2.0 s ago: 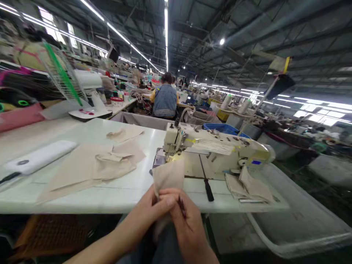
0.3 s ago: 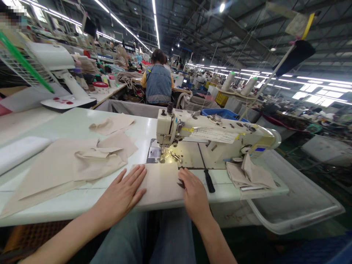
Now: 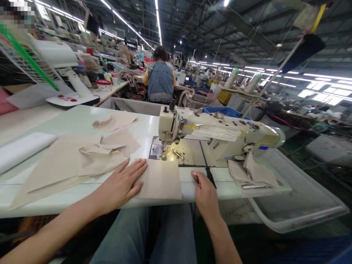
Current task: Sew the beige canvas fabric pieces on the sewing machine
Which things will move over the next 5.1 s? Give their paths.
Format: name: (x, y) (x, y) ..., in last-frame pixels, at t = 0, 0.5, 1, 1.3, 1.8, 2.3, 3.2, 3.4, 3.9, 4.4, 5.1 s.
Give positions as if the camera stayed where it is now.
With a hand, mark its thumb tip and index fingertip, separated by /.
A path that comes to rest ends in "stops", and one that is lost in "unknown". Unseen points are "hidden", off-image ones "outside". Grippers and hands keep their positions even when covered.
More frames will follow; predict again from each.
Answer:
beige canvas piece, flat folded: (155, 180) (141, 169) (136, 157) (135, 154) stops
small metal thread snips: (196, 179) (173, 179) (165, 170) stops
left hand: (143, 182)/(150, 166) (166, 176)/(169, 162) (158, 166)/(164, 156) stops
right hand: (198, 185)/(187, 175) (174, 179)/(168, 173) (167, 171)/(162, 165) stops

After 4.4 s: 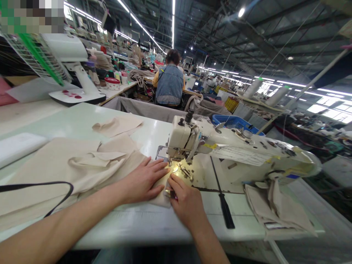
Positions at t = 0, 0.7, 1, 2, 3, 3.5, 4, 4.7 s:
beige canvas piece, flat folded: (137, 166) (137, 167) (138, 167) (143, 171) (143, 173) (145, 171) (145, 167) (145, 163)
small metal thread snips: (170, 194) (170, 193) (170, 194) (181, 198) (169, 216) (169, 213) (171, 206) (170, 196)
left hand: (162, 186)/(170, 173) (163, 186)/(170, 173) (162, 186)/(170, 173) (159, 199)/(167, 192) (157, 212)/(165, 205) (158, 209)/(165, 201) (160, 203)/(164, 197) (161, 197)/(166, 189)
right hand: (173, 192)/(166, 180) (173, 193)/(166, 180) (173, 192)/(166, 181) (184, 201)/(174, 188) (174, 215)/(164, 199) (175, 213)/(164, 198) (175, 206)/(164, 193) (175, 196)/(165, 184)

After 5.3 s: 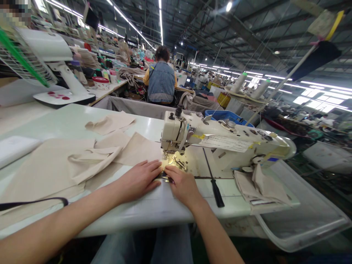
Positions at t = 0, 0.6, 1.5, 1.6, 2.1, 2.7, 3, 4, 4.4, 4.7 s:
beige canvas piece, flat folded: (140, 154) (142, 148) (142, 144) (143, 143) (142, 144) (142, 144) (134, 153) (137, 178) (136, 182) (133, 182)
small metal thread snips: (166, 179) (166, 174) (167, 173) (167, 173) (167, 174) (167, 174) (171, 177) (184, 176) (183, 189) (181, 190)
left hand: (159, 181)/(163, 172) (162, 175)/(165, 169) (163, 169)/(164, 162) (163, 169)/(164, 162) (163, 168)/(165, 161) (163, 168)/(165, 159) (157, 180)/(162, 165) (147, 208)/(153, 208) (148, 208)/(153, 212) (151, 206)/(153, 209)
right hand: (172, 181)/(162, 170) (170, 173)/(164, 167) (170, 173)/(164, 167) (170, 173)/(164, 167) (171, 174)/(165, 166) (171, 174)/(165, 166) (176, 180)/(169, 172) (180, 176)/(176, 176) (176, 187)/(171, 195) (174, 188)/(170, 200)

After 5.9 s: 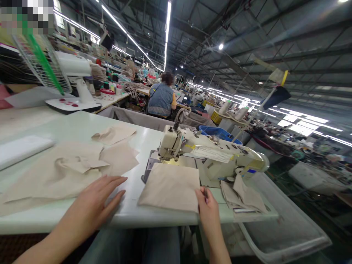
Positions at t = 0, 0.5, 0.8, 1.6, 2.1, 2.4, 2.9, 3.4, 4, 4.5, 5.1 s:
beige canvas piece, flat folded: (171, 187) (188, 188) (202, 188) stops
beige canvas piece, crumpled: (77, 170) (81, 174) (80, 174) (157, 199) (158, 202) (156, 195) (154, 187) (153, 193) (154, 195) (159, 197) (161, 193)
small metal thread snips: (205, 194) hidden hidden (181, 204) (185, 200) (186, 199) (186, 205) (188, 202) (186, 205) (174, 212) (174, 201)
left hand: (125, 194)/(129, 183) (84, 177)/(84, 163) (93, 159)/(92, 166) (151, 173)/(148, 178) (150, 188)/(152, 189) (134, 171)/(134, 177) (124, 173)/(126, 175) (129, 182)/(130, 183) (132, 178)/(134, 171) (149, 199)/(152, 182) (153, 199)/(155, 203)

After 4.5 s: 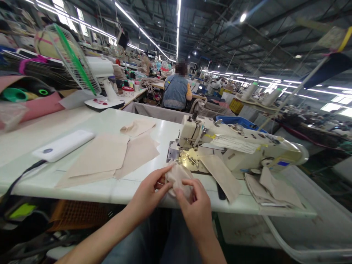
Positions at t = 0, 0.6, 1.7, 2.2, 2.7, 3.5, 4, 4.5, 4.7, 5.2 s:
beige canvas piece, crumpled: (179, 181) (181, 178) (174, 179) (176, 178) (174, 179) (175, 178) (177, 176) (174, 182) (174, 192) (172, 182)
small metal thread snips: (194, 195) (193, 186) (187, 194) (184, 196) hidden hidden hidden (188, 194) (192, 192) (189, 194)
left hand: (171, 183)/(172, 168) (174, 183)/(176, 186) (169, 183)/(171, 184) (173, 184)/(169, 189) (167, 191)/(165, 192) (163, 182)/(161, 185) (162, 185)/(158, 188) (164, 199)/(162, 198) (168, 190)/(164, 192) (175, 195)/(167, 200)
right hand: (179, 187)/(182, 185) (183, 180)/(180, 189) (175, 188)/(178, 196) (177, 189)/(175, 191) (170, 197)/(167, 201) (176, 198)/(166, 196) (185, 188)/(177, 185) (176, 186)/(177, 198) (180, 185)/(182, 200) (176, 187)/(175, 193)

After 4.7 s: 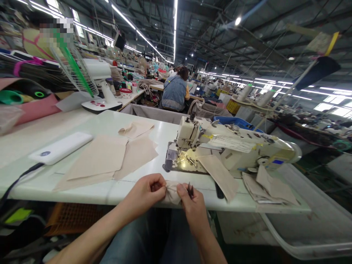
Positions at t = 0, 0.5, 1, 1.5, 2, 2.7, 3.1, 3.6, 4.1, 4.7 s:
beige canvas piece, crumpled: (173, 191) (171, 182) (173, 177) (176, 176) (178, 179) (169, 187) (151, 191) (156, 199) (165, 211) (170, 203)
small metal thread snips: (190, 191) (188, 193) (190, 188) (184, 194) (186, 193) (193, 192) (185, 193) (201, 185) (196, 188) (199, 190)
left hand: (167, 190)/(163, 192) (174, 194)/(166, 199) (171, 186)/(166, 189) (171, 188)/(168, 189) (169, 192)/(164, 196) (156, 171)/(158, 174) (139, 154)/(135, 156) (144, 160)/(143, 166) (158, 175)/(153, 162) (174, 185)/(175, 189)
right hand: (179, 184)/(181, 199) (175, 186)/(174, 193) (177, 184)/(174, 190) (172, 188)/(169, 195) (176, 187)/(176, 195) (172, 199)/(178, 178) (167, 200)/(168, 190) (186, 179)/(185, 185) (186, 180)/(184, 193) (184, 193)/(180, 194)

